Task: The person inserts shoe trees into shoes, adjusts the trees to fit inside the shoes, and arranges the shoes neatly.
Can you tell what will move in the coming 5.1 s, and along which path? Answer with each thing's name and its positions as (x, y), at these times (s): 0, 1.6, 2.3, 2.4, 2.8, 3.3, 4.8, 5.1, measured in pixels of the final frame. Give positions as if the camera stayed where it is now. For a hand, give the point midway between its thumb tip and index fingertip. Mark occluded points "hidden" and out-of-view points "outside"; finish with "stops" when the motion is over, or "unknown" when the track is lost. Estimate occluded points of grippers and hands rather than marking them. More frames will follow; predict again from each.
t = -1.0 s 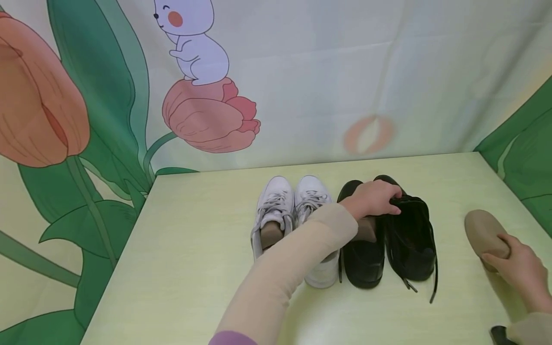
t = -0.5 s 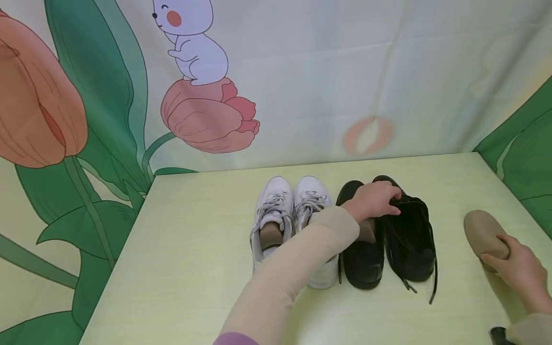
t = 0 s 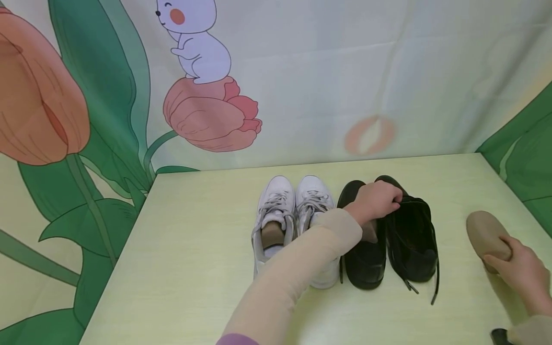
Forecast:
tan foam shoe tree: (489, 239) (481, 223) (474, 224) (471, 224) (462, 228) (445, 236) (423, 235) (421, 235)
right hand: (465, 234) (458, 225) (452, 223) (449, 224) (441, 228) (428, 234) (410, 232) (407, 231)

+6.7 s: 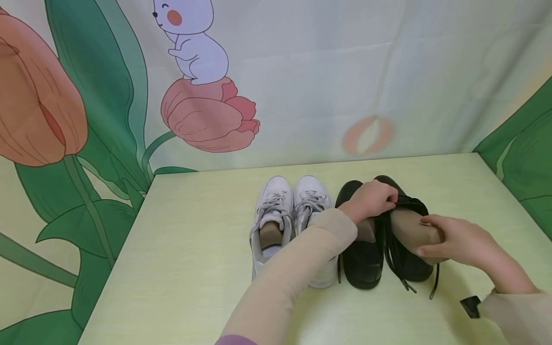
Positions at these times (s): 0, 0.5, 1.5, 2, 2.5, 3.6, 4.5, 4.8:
tan foam shoe tree: (416, 232) (420, 235) (414, 229) (412, 226) (411, 225) (409, 223) (406, 221) (405, 221)
right hand: (394, 228) (399, 228) (391, 215) (385, 214) (386, 212) (388, 209) (384, 212) (385, 213)

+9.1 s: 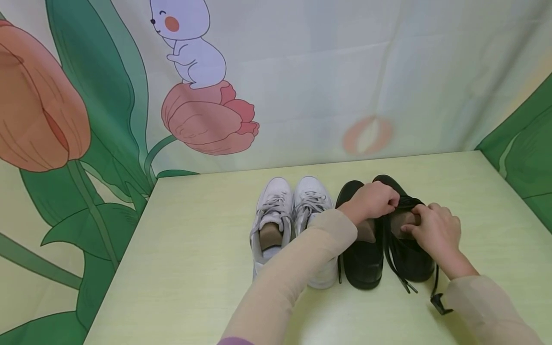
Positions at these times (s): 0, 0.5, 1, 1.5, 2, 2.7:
right hand: (389, 215) (389, 214) (389, 215) (389, 214) (391, 212) (399, 208)

